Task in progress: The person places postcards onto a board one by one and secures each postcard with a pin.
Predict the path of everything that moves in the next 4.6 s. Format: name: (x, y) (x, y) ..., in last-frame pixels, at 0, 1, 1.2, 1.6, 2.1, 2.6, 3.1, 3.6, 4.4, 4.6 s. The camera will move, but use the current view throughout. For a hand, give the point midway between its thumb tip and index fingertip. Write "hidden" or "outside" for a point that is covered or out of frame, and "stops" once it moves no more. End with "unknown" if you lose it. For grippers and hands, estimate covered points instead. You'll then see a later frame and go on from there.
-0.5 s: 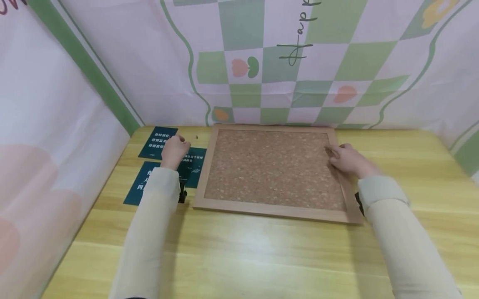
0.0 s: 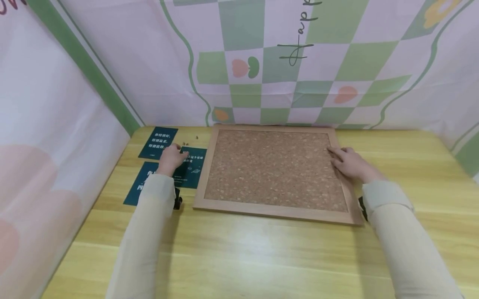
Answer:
dark green postcard with small white text and planet drawing: (187, 168) (187, 167) (188, 168) (188, 167) (188, 167) (188, 164) (186, 155) (206, 155) (224, 164) (226, 166)
left hand: (193, 150) (196, 156) (197, 156) (195, 154) (194, 153) (188, 145) (184, 136) (204, 135) (222, 145) (226, 147)

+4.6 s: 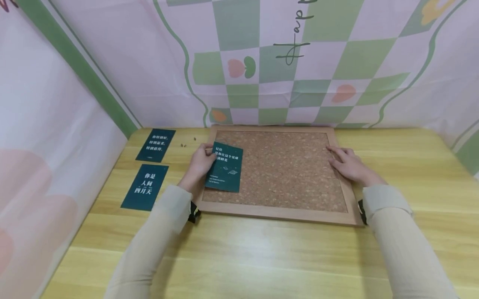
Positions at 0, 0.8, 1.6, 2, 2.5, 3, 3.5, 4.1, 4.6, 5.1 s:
left hand: (224, 149) (227, 156) (227, 157) (227, 157) (227, 157) (226, 156) (226, 156) (212, 151) (199, 147) (194, 147)

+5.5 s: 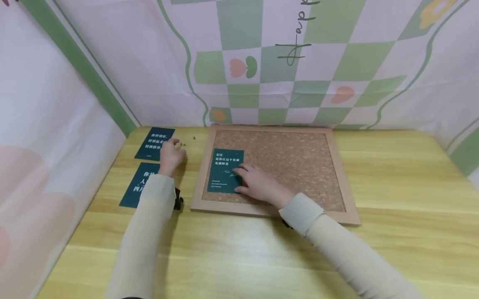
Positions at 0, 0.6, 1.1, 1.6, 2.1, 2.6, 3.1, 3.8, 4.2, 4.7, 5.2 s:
small metal pushpin: (184, 145) (184, 145) hidden hidden hidden hidden (187, 148) (191, 148) stops
left hand: (190, 145) (191, 143) (192, 144) (194, 145) (197, 146) (196, 145) (198, 149) (202, 148) stops

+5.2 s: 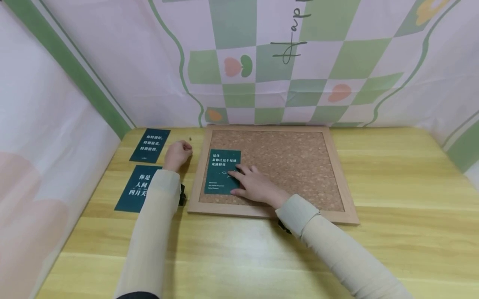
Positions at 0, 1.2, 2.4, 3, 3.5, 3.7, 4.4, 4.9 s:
small metal pushpin: (191, 149) (212, 140) (225, 151) stops
left hand: (201, 150) (222, 141) (235, 149) stops

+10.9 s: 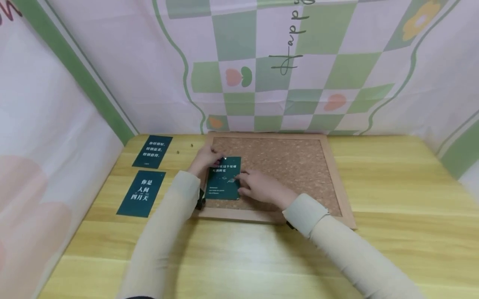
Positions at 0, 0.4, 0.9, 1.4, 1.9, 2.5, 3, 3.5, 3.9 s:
dark teal postcard with large white characters 你是人间四月天: (141, 194) (141, 194) (141, 194) (141, 194) (143, 193) (143, 193) (143, 192) (146, 187) (164, 175)
left hand: (230, 153) (202, 149) (170, 155) (152, 166) (152, 173) (152, 173) (152, 172) (152, 161) (167, 149)
right hand: (246, 183) (271, 161) (312, 147) (332, 149) (332, 156) stops

